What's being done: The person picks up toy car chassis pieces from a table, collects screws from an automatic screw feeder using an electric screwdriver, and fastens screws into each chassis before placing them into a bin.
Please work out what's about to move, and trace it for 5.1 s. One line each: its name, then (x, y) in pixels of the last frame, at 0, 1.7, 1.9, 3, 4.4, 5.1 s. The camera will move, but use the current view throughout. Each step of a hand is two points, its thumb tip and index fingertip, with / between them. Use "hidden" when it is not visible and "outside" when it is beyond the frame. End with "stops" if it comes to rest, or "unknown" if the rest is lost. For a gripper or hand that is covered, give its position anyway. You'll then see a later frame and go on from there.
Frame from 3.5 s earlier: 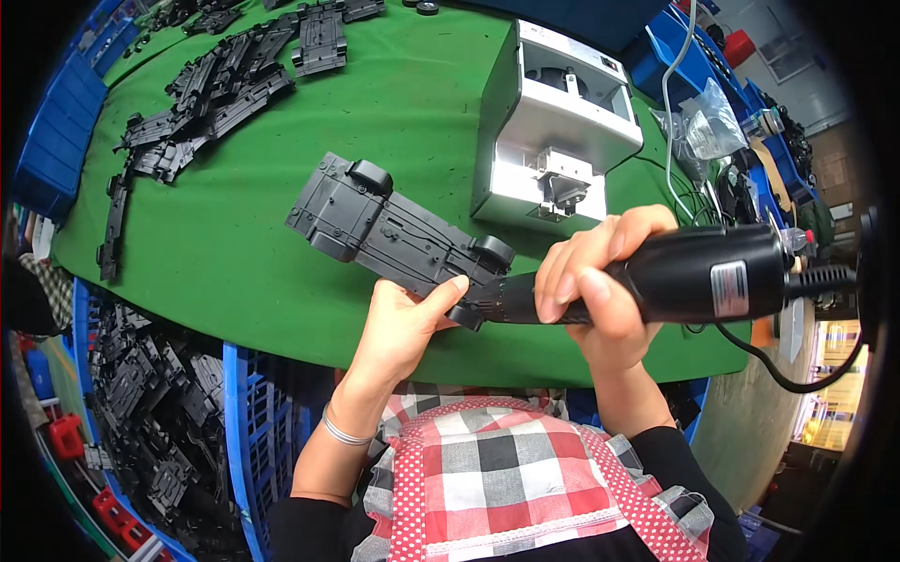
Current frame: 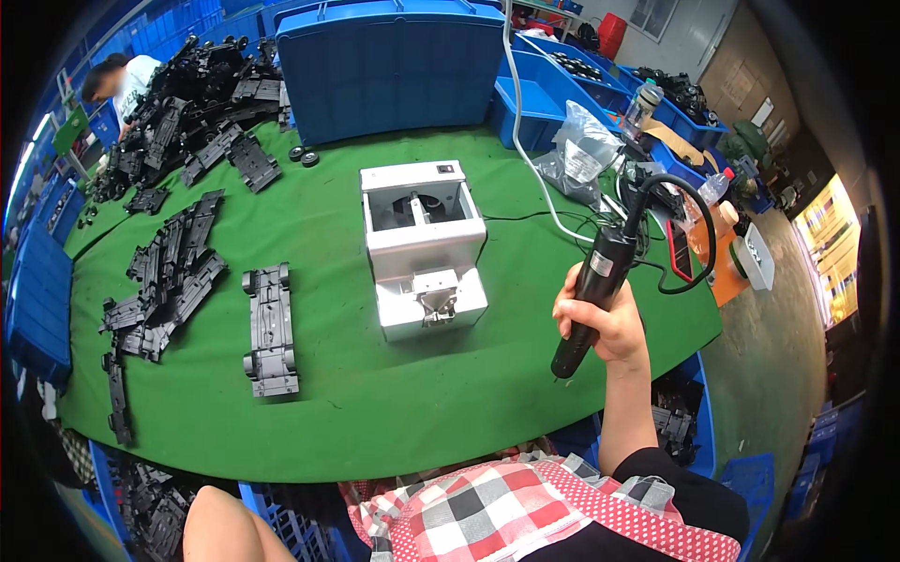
black electric screwdriver: (593, 298) (561, 301) (572, 306) (540, 263) (521, 257) (469, 329)
black toy car chassis: (270, 330) (270, 330) (270, 330) (362, 427) (404, 432) (414, 434)
right hand: (562, 307)/(570, 287) (537, 308)/(542, 285) (546, 312)/(552, 292) (517, 237)/(529, 209) (480, 238)/(498, 216) (413, 341)/(433, 309)

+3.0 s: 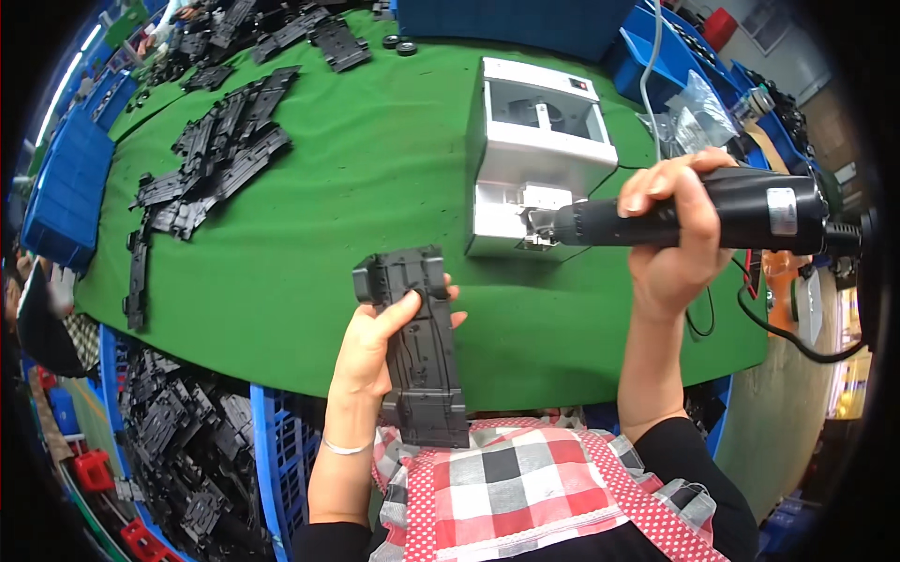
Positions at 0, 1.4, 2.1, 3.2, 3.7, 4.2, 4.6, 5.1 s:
black electric screwdriver: (696, 215) (678, 201) (624, 263) (637, 287) (698, 232) (631, 279) (613, 317) (636, 256)
black toy car chassis: (419, 348) (465, 364) (475, 369) (425, 290) (415, 288) (420, 276) (427, 280) (584, 342)
left hand: (417, 296)/(431, 273) (474, 306)/(484, 302) (492, 312)/(502, 306) (464, 332)/(469, 313) (441, 318)/(454, 308) (458, 302)/(471, 298) (469, 305)/(483, 306) (514, 365)/(513, 341)
right hand: (683, 177)/(696, 152) (641, 163)/(663, 147) (545, 258)/(582, 224) (584, 284)/(613, 245) (685, 196)/(701, 173) (597, 271)/(613, 230) (528, 328)/(574, 283) (613, 282)/(619, 227)

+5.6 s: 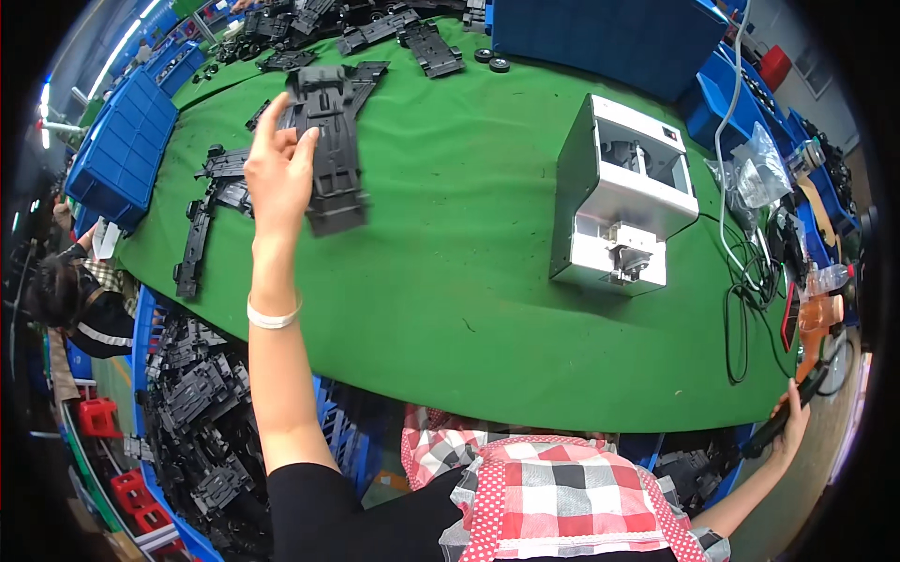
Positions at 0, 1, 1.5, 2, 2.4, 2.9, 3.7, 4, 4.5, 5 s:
black electric screwdriver: (782, 414) (747, 240) (723, 280) (709, 316) (745, 263) (709, 279) (748, 254) (728, 290) (709, 336) (711, 346)
black toy car chassis: (329, 148) (506, 357) (527, 374) (540, 385) (537, 383) (540, 381) (531, 383) (503, 312) (517, 312) (518, 308)
left hand: (314, 134)/(287, 102) (509, 319)/(513, 296) (536, 332)/(540, 309) (558, 345)/(563, 327) (550, 333)/(555, 325) (558, 332)/(566, 325) (515, 448)/(539, 404) (527, 364)/(529, 317) (541, 355)/(546, 332) (542, 344)/(549, 334)
right hand: (793, 384)/(789, 389) (715, 214)/(733, 201) (701, 259)/(713, 229) (635, 309)/(673, 286) (732, 228)/(746, 218) (679, 261)/(689, 233) (724, 222)/(736, 216) (725, 272)/(732, 246) (666, 328)/(691, 302) (677, 335)/(703, 307)

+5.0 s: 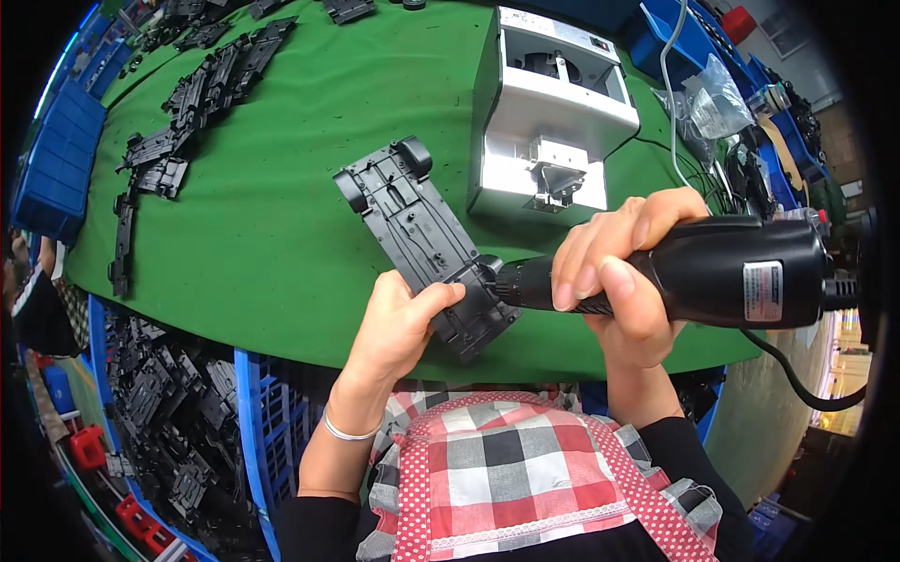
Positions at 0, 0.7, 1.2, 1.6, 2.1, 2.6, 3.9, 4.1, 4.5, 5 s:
black electric screwdriver: (668, 277) (705, 166) (652, 251) (722, 191) (754, 336) (736, 395) (746, 187) (703, 146) (685, 205) (693, 224)
black toy car chassis: (425, 249) (409, 241) (415, 234) (422, 228) (735, 365) hidden hidden hidden hidden hidden
black toy car chassis: (262, 53) (262, 53) (262, 53) (262, 53) (262, 53) (258, 74) (392, 300) (432, 311) (457, 312) (468, 323)
black toy car chassis: hidden hidden hidden (225, 69) (225, 69) (216, 106) (294, 137) stops
black toy car chassis: hidden hidden hidden (192, 93) (192, 93) (192, 122) (223, 164) stops
left hand: (460, 288)/(469, 276) (448, 277)/(454, 260) (464, 269)/(468, 255) (478, 288)/(489, 277) (345, 40)/outside (290, 29)/(269, 35) (385, 236)/(405, 213) (439, 260)/(445, 244) (465, 260)/(474, 252) (480, 277)/(492, 276)
right hand: (616, 262)/(650, 224) (677, 131)/(685, 130) (580, 241)/(618, 205) (681, 204)/(687, 165) (746, 364)/(758, 308) (764, 345)/(764, 340) (724, 147)/(741, 127) (640, 115)/(666, 103) (666, 177)/(675, 143) (676, 202)/(688, 172)

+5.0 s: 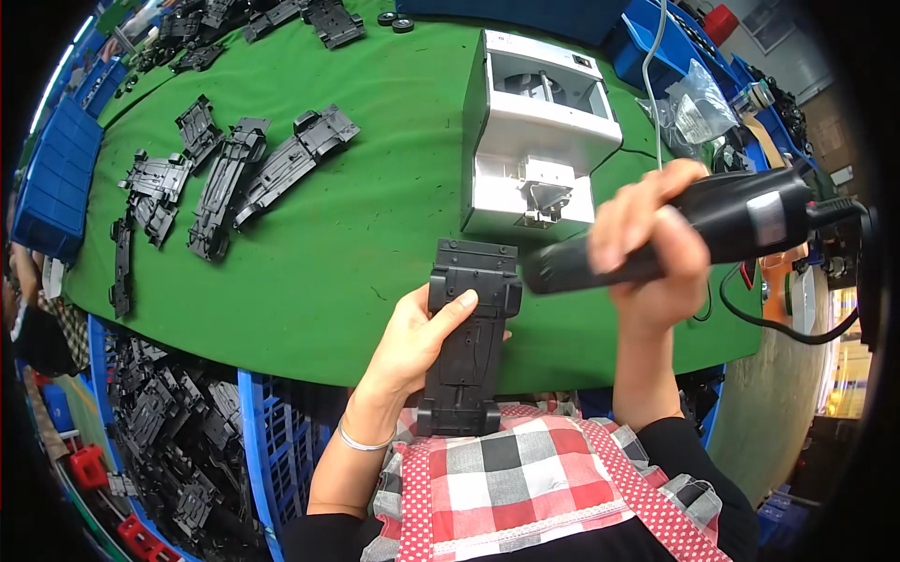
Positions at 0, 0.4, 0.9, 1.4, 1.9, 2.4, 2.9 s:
black electric screwdriver: (675, 232) (676, 170) (679, 166) (609, 225) (607, 234) (663, 230) (677, 208)
black toy car chassis: (467, 337) (467, 335) (467, 336) (465, 336) (466, 334) (466, 350) (394, 282)
left hand: (477, 293)/(489, 291) (473, 288)/(485, 288) (472, 293)/(479, 285) (474, 292)/(483, 285) (474, 292)/(484, 280) (484, 348)/(496, 334) (443, 335)/(445, 292)
right hand: (657, 213)/(668, 183) (647, 146)/(661, 131) (650, 137)/(659, 130) (540, 221)/(565, 185) (547, 222)/(574, 190) (664, 205)/(677, 168) (661, 179)/(669, 151)

